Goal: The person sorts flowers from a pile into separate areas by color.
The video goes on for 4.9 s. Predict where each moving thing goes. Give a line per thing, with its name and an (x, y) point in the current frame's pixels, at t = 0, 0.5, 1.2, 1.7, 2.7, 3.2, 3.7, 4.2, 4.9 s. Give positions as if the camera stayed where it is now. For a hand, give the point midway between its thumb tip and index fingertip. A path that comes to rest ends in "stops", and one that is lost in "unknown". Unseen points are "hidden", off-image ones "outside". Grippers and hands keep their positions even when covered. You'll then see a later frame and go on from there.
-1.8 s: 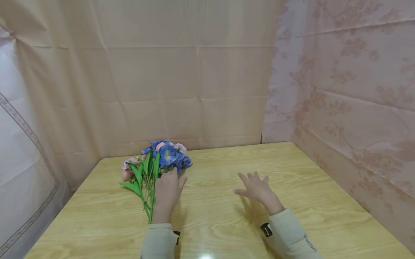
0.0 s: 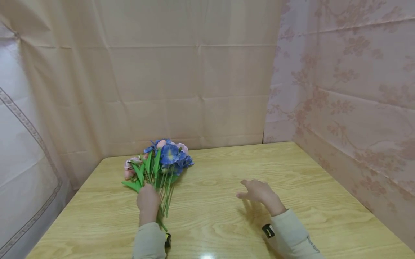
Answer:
pink tulip with green leaves: (156, 174) (153, 168) (177, 163) (192, 164) (212, 166) (212, 165) (215, 166) (216, 166) (240, 159)
left hand: (154, 194) (155, 189) (180, 181) (196, 183) (217, 186) (219, 183) (220, 184) (220, 183) (219, 186)
right hand: (240, 189) (240, 191) (234, 194) (226, 195) (215, 198) (217, 197) (218, 198) (224, 196) (249, 187)

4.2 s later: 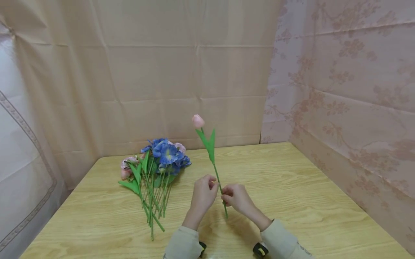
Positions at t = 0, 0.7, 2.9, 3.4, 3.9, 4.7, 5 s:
pink tulip with green leaves: (214, 165) (238, 159) hidden hidden (288, 173) stops
left hand: (217, 183) (216, 186) (217, 191) (217, 191) (218, 192) (215, 191) (209, 188)
right hand: (222, 196) (247, 187) unknown

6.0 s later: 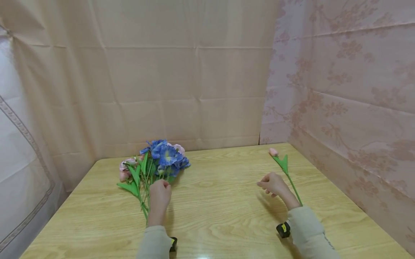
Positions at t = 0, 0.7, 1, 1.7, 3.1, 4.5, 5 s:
blue iris flower: (166, 159) (166, 159) (166, 159) (170, 159) (180, 147) (201, 154) (208, 155)
left hand: (168, 185) (159, 193) (157, 192) (158, 190) (184, 180) (205, 185) (213, 187)
right hand: (259, 184) (259, 186) (259, 187) (258, 189) (250, 192) (221, 201) (215, 202)

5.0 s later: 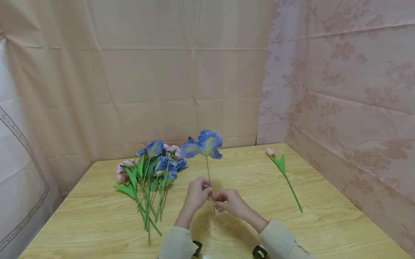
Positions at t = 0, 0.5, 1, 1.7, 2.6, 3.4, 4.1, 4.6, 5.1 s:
blue iris flower: (206, 155) (208, 154) (213, 152) (234, 152) (254, 159) (254, 167) stops
right hand: (214, 203) (217, 200) (224, 196) (247, 190) (266, 192) (270, 194) unknown

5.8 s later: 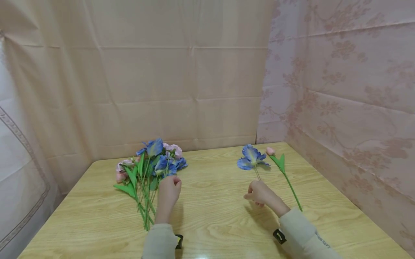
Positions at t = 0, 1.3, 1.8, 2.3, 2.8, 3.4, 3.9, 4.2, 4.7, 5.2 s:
pink peony sprig with bud: (172, 154) (171, 154) (167, 147) (166, 141) (170, 139) (191, 137) (202, 141) (208, 143) (206, 144) (209, 157)
left hand: (181, 182) (161, 194) (161, 192) (169, 186) (182, 184) (197, 184) (209, 189) (214, 191) (217, 192) (219, 197)
right hand: (248, 199) (247, 201) (247, 202) (246, 202) (244, 202) (233, 196) (221, 201) (217, 204) (219, 204) (226, 208)

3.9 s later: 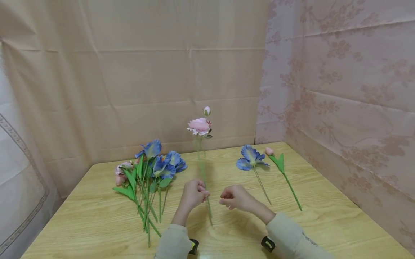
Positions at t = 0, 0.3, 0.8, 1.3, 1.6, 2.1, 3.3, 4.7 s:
pink peony sprig with bud: (201, 142) (207, 144) (205, 145) (208, 158) (216, 159) (224, 164) (224, 169) (224, 169)
left hand: (208, 190) (214, 192) (216, 193) (218, 198) (218, 199) (218, 199) (218, 202) (179, 187)
right hand: (221, 201) (216, 205) (219, 205) (226, 208) (231, 207) (238, 207) (242, 209) (234, 211)

